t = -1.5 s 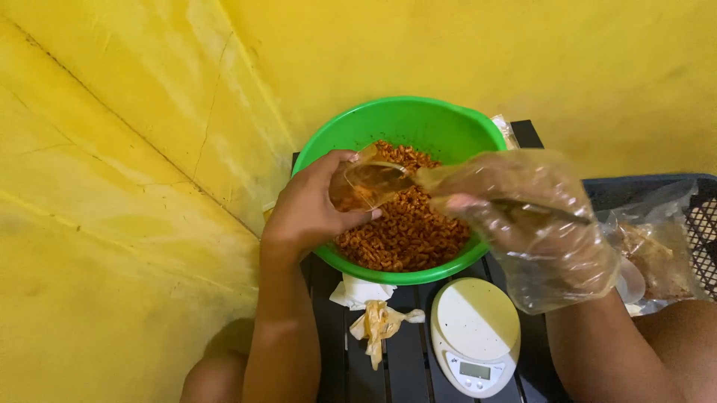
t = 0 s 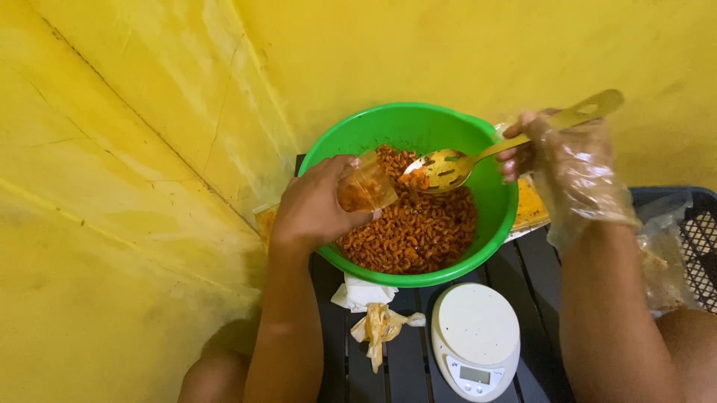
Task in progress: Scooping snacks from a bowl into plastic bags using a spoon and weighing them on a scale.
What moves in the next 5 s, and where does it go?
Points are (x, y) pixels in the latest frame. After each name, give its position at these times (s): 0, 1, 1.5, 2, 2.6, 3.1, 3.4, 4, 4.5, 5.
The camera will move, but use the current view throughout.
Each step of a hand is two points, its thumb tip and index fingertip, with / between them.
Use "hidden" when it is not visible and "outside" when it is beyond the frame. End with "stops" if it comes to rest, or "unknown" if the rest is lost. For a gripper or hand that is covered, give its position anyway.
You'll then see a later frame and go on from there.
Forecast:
gold slotted spoon: (504, 146) (489, 155) (446, 180) (498, 150) (441, 194) (464, 174) (441, 187) (450, 177) (492, 152) (493, 170)
left hand: (375, 214)/(354, 160) (374, 215)/(352, 163) (368, 221)/(352, 164) (377, 218)/(354, 163) (377, 210)/(355, 162) (370, 218)/(351, 164) (370, 218)/(352, 164) (371, 218)/(351, 163) (389, 217)/(368, 162) (379, 199)/(355, 151)
right hand: (522, 116)/(521, 141) (487, 129)/(485, 145) (431, 161)/(431, 176) (502, 121)/(500, 141) (468, 212)/(464, 194) (460, 150)/(465, 165) (425, 169)/(430, 187) (444, 153)/(449, 162) (497, 126)/(487, 149) (532, 179)/(521, 160)

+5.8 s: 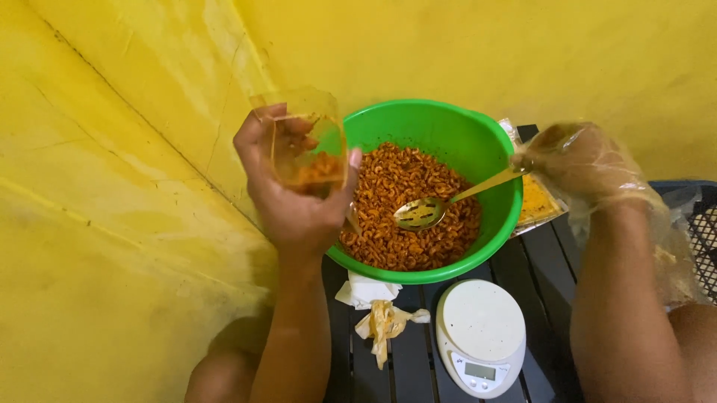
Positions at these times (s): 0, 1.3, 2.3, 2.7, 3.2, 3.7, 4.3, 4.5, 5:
clear plastic snack pouch: (309, 162) (406, 124) (418, 131) (414, 129) (421, 153) (419, 168) (417, 177) (412, 174) (417, 178)
left hand: (354, 151)/(285, 112) (420, 171)/(404, 158) (407, 162)/(402, 158) (417, 173)/(406, 173) (406, 172)/(399, 167) (403, 164)/(400, 151) (383, 159)/(396, 173) (378, 154)/(397, 165) (384, 148)/(407, 163)
right hand: (512, 155)/(523, 159) (406, 190)/(411, 154) (411, 162)/(418, 133) (424, 192)/(414, 151) (426, 188)/(421, 152) (425, 185)/(424, 155) (427, 177)/(430, 152) (424, 175)/(428, 152) (428, 167)/(432, 150)

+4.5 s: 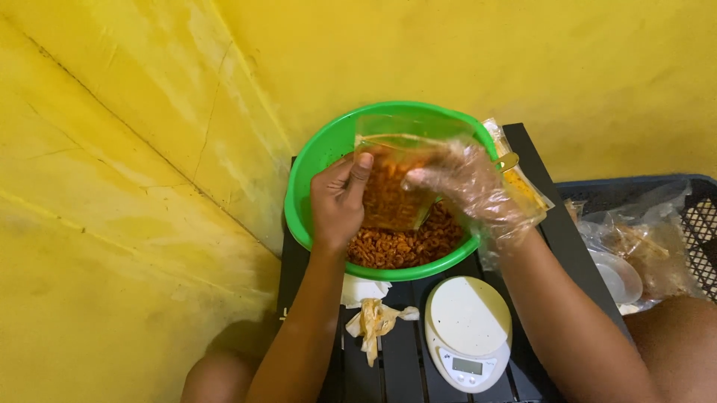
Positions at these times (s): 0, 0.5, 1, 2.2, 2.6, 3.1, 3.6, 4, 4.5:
gold slotted spoon: (448, 194) (448, 194) (448, 194) (448, 194) (442, 173) (431, 164) (413, 184) (413, 184) (475, 144)
clear plastic snack pouch: (397, 175) (400, 179) (397, 169) (320, 166) (334, 180) (331, 171) (350, 182) (334, 172) (354, 184)
left hand: (364, 156)/(383, 167) (367, 150)/(390, 165) (360, 149)/(377, 142) (338, 173)/(308, 111) (345, 195)/(332, 133) (351, 177)/(313, 128) (367, 200)/(343, 143) (338, 191)/(315, 136) (373, 212)/(347, 148)
right hand: (408, 175)/(410, 153) (410, 168)/(414, 151) (408, 161)/(412, 149) (466, 141)/(504, 103) (450, 154)/(470, 133) (430, 152)/(432, 161) (417, 178)/(422, 179) (410, 174)/(417, 176) (483, 123)/(490, 130)

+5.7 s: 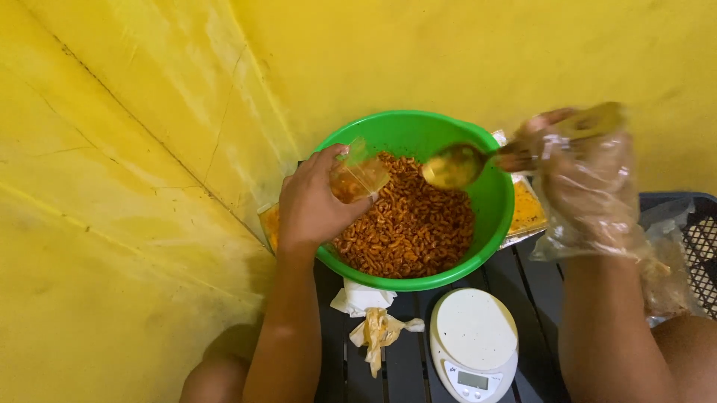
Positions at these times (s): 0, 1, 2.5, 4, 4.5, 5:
gold slotted spoon: (513, 147) (462, 179) (457, 173) (434, 190) (504, 155) (448, 188)
clear plastic snack pouch: (350, 182) (355, 191) (356, 191) (353, 193) (360, 194) (364, 196)
left hand: (372, 197)/(346, 150) (376, 214)/(350, 155) (376, 211)/(354, 156) (368, 219)/(350, 160) (380, 218)/(358, 163) (383, 216)/(370, 166)
right hand: (551, 118)/(542, 127) (452, 157)/(460, 175) (485, 168)/(470, 163) (425, 172)/(428, 178) (519, 131)/(526, 136) (445, 189)/(442, 184)

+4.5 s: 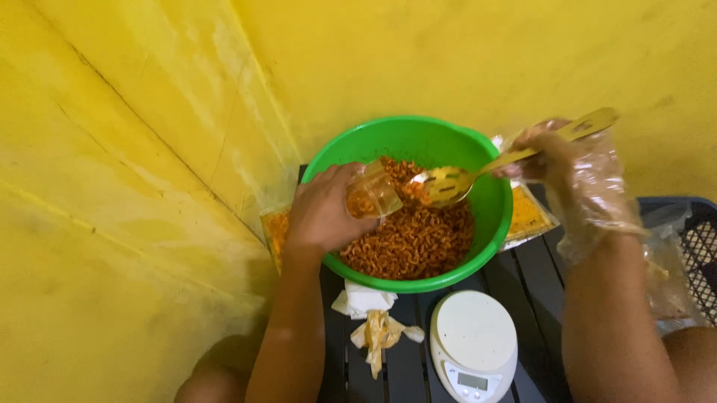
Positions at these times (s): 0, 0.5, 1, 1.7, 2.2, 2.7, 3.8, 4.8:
gold slotted spoon: (504, 160) (448, 192) (512, 149) (464, 195) (461, 178) (503, 161) (481, 184) (467, 196)
clear plastic snack pouch: (362, 197) (366, 199) (359, 193) (357, 192) (359, 192) (372, 201) (330, 180) (394, 157)
left hand: (382, 221)/(361, 166) (385, 219)/(372, 170) (377, 216)/(359, 163) (372, 215)/(352, 157) (371, 218)/(353, 159) (387, 226)/(371, 169) (359, 186)/(321, 134) (405, 178)/(389, 151)
right hand: (519, 137)/(525, 141) (446, 192)/(443, 188) (532, 123)/(534, 140) (446, 169)/(458, 191) (469, 155)/(470, 164) (519, 129)/(517, 148) (501, 157)/(509, 156) (398, 192)/(398, 180)

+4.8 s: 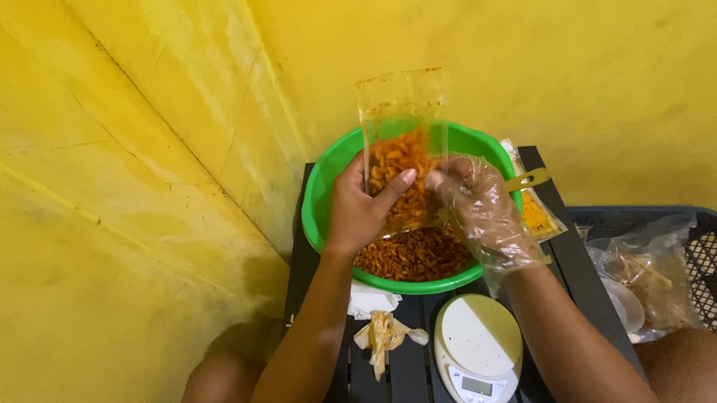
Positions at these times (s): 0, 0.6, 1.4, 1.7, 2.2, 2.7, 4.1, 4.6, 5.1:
clear plastic snack pouch: (403, 157) (414, 153) (417, 155) (411, 157) (413, 159) (417, 163) (411, 171) (418, 177) (416, 186)
left hand: (414, 178)/(399, 151) (425, 193)/(413, 173) (419, 180)/(408, 165) (411, 177)/(404, 162) (411, 176)/(403, 162) (416, 176)/(407, 159) (388, 177)/(385, 174) (396, 176)/(392, 173) (406, 167)/(405, 163)
right hand: (407, 191)/(407, 180) (404, 209)/(406, 174) (405, 199)/(412, 159) (407, 199)/(419, 157) (413, 189)/(419, 154) (410, 187)/(432, 144) (412, 184)/(425, 165) (422, 172)/(431, 157) (436, 169)/(441, 156)

